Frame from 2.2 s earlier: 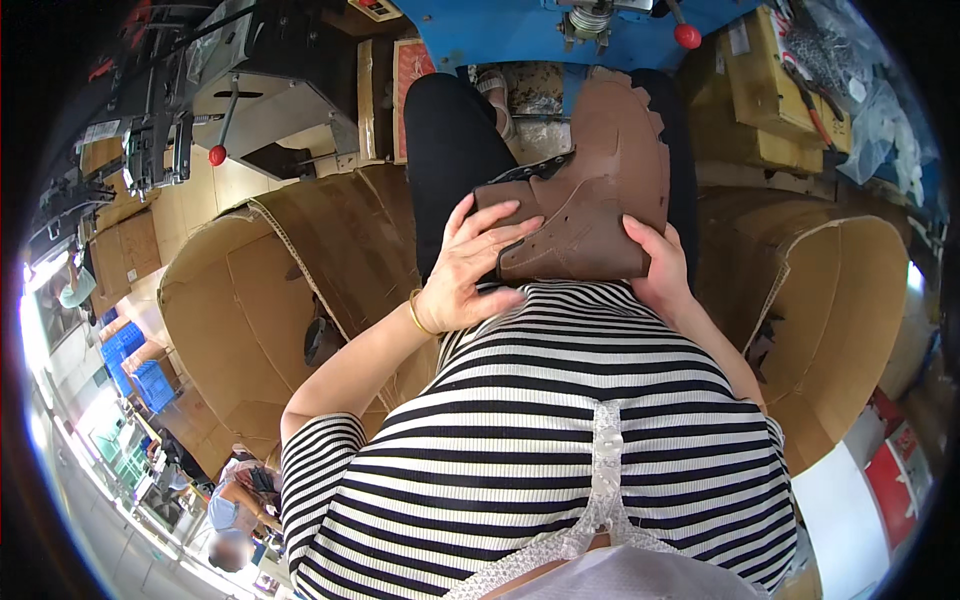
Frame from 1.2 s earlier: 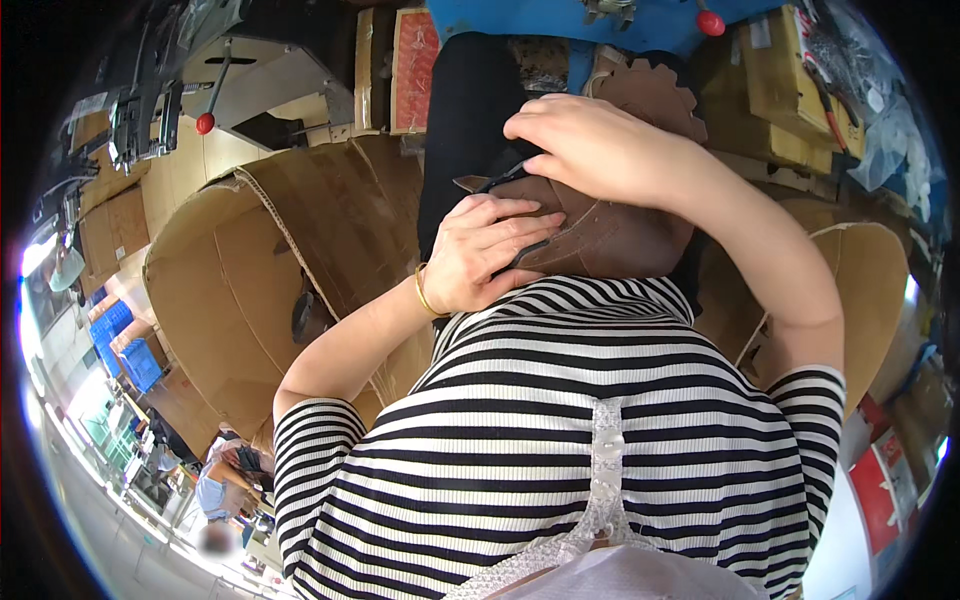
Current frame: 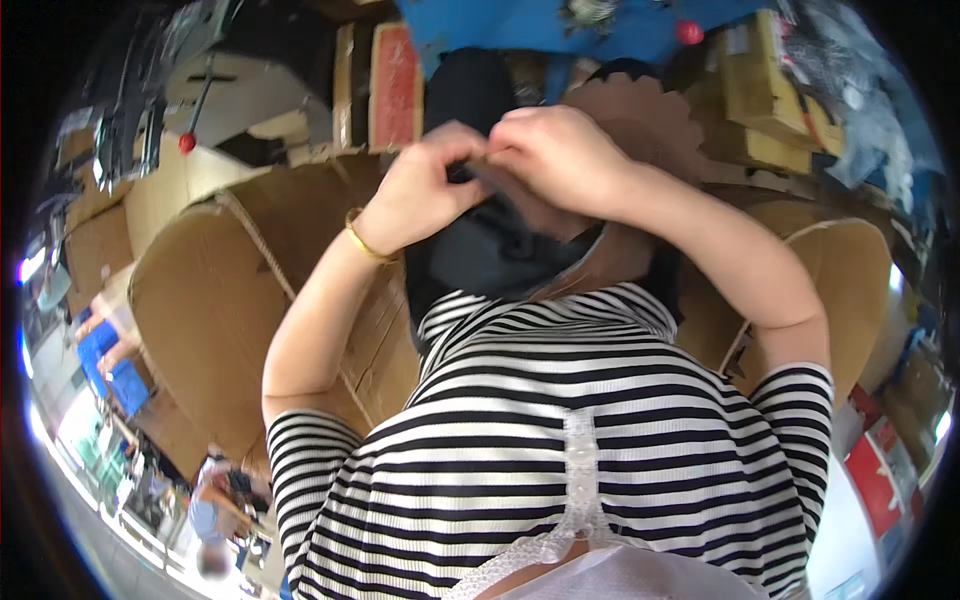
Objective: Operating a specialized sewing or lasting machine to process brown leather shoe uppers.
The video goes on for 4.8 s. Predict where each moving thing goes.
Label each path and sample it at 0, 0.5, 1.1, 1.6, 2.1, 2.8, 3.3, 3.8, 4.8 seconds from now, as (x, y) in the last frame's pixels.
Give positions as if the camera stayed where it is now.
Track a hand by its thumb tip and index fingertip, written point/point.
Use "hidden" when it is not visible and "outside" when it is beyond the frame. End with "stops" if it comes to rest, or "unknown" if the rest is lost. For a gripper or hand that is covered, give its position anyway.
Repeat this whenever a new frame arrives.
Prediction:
brown leather shoe upper: (585, 217) (544, 78) (527, 86) (540, 87) (541, 82) (544, 82) (550, 91) (501, 94) (532, 264)
red-handled pliers: (802, 99) (802, 99) (802, 99) (829, 122) (576, 129) (566, 131) (571, 132) (820, 127) (801, 97)
left hand: (474, 176)/(481, 146) (466, 133)/(492, 101) (449, 134)/(471, 110) (470, 127)/(491, 102) (474, 131)/(501, 110) (488, 135)/(508, 114) (482, 141)/(510, 118) (388, 124)/(419, 90) (528, 192)/(579, 177)
right hand: (506, 158)/(510, 154) (509, 148)/(513, 134) (798, 117)/(806, 80) (821, 132)/(829, 109) (626, 148)/(632, 127) (618, 146)/(618, 122) (635, 141)/(634, 128) (819, 157)/(819, 140) (697, 126)/(695, 61)

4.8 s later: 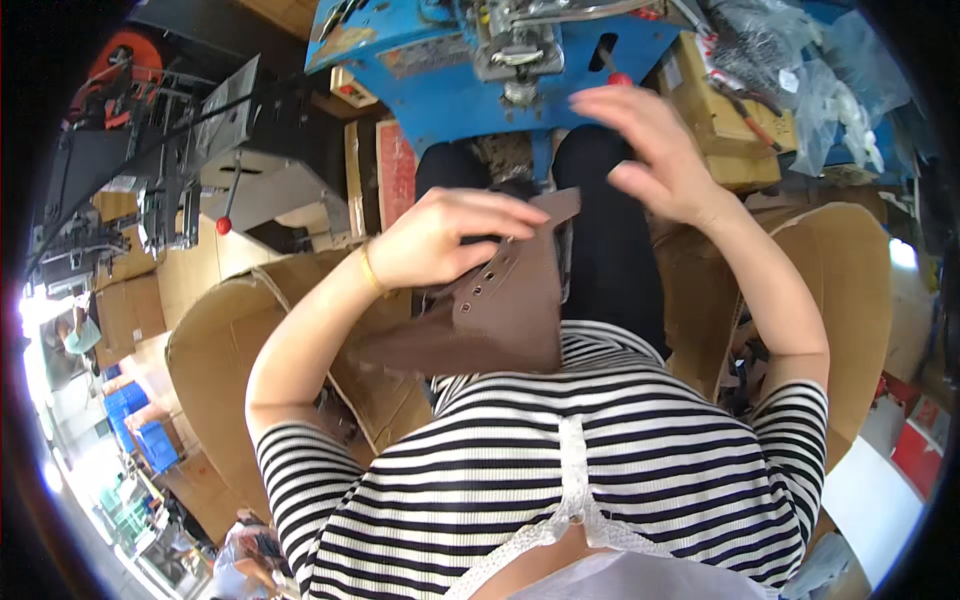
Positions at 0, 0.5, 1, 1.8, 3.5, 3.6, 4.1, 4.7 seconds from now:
brown leather shoe upper: (498, 307) (507, 304) (536, 317) (517, 127) (442, 225) (456, 246) (522, 233) (555, 241)
left hand: (489, 251)/(524, 233) (476, 277)/(466, 264) (527, 295)/(523, 280) (499, 90)/(490, 79) (477, 180)/(465, 179) (461, 230)/(457, 220) (471, 208)/(489, 205) (505, 302)/(506, 268)
right hand: (615, 166)/(600, 111) (539, 242)/(535, 209) (504, 240)/(469, 227) (589, 87)/(584, 101) (610, 113)/(564, 122) (562, 153)/(538, 168) (561, 185)/(555, 184) (602, 237)/(589, 229)

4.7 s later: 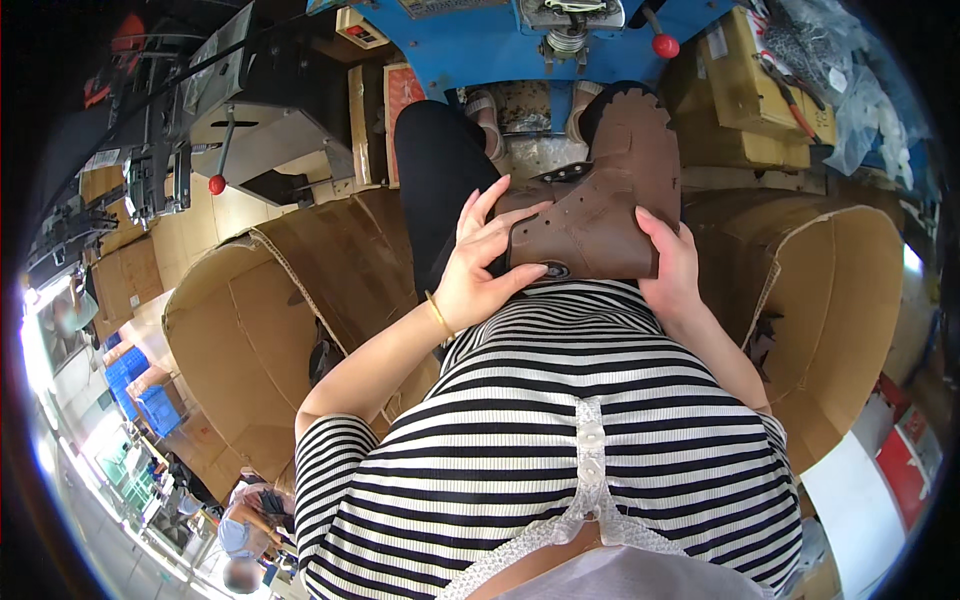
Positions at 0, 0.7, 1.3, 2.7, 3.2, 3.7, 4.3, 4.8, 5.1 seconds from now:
brown leather shoe upper: (593, 210) (623, 249) (619, 242) (626, 241) (634, 226) (635, 185) (643, 75) (627, 80) (626, 78)
left hand: (535, 272)/(538, 235) (561, 259)/(567, 223) (564, 251)/(574, 216) (570, 249)/(571, 220) (560, 246)/(563, 213) (585, 210)/(574, 154) outside/(535, 18) outside/(521, 15) outside/(520, 18)
right hand: (642, 211)/(626, 200) (615, 223)/(611, 206) (625, 217)/(632, 204) (630, 221)/(639, 208) (757, 185)/(741, 190) (688, 202)/(679, 189) (723, 97)/(687, 67) (709, 69)/(675, 47) (704, 69)/(684, 63)

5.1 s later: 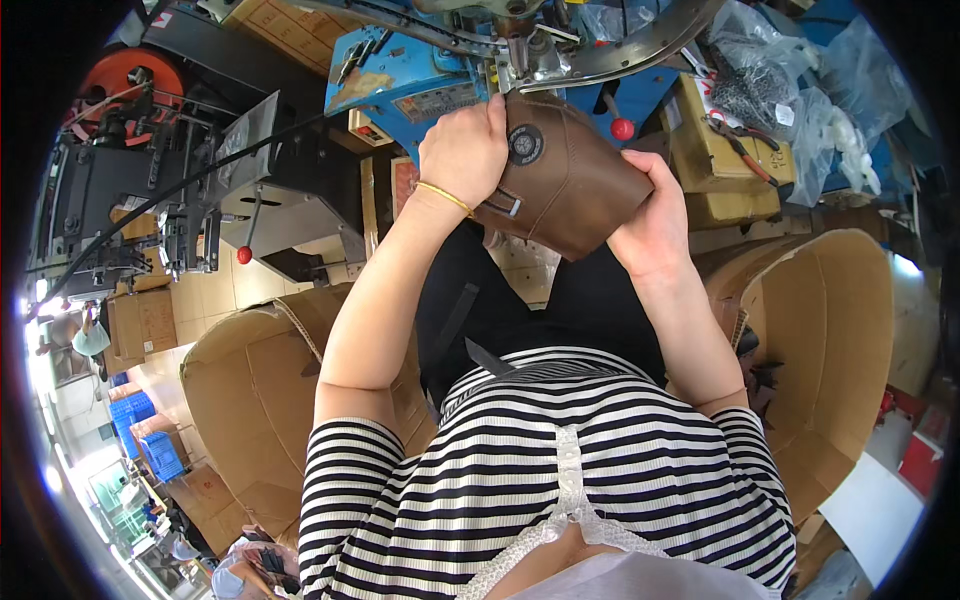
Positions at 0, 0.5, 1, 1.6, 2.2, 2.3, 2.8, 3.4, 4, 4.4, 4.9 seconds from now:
brown leather shoe upper: (570, 172) (562, 168) (557, 165) (558, 170) (539, 165) (545, 162) (544, 162) (525, 160) (526, 162) (515, 156) (510, 159)
left hand: (500, 98)/(488, 128) (485, 96)/(483, 124) (483, 103)/(480, 131) (486, 100)/(471, 134) (498, 97)/(478, 104) (501, 102)/(480, 110) (497, 97)/(481, 103) (494, 96)/(493, 95) (500, 97)/(500, 104) (503, 96)/(502, 105) (501, 97)/(495, 111)
right hand: (631, 151)/(614, 151) (620, 142)/(591, 133) (609, 138)/(584, 132) (614, 141)/(591, 133) (585, 136)/(575, 131) (585, 139)/(578, 133) (589, 135)/(578, 130) (568, 132)/(553, 127) (572, 128)/(560, 124) (549, 135)/(538, 118) (539, 126)/(529, 117)

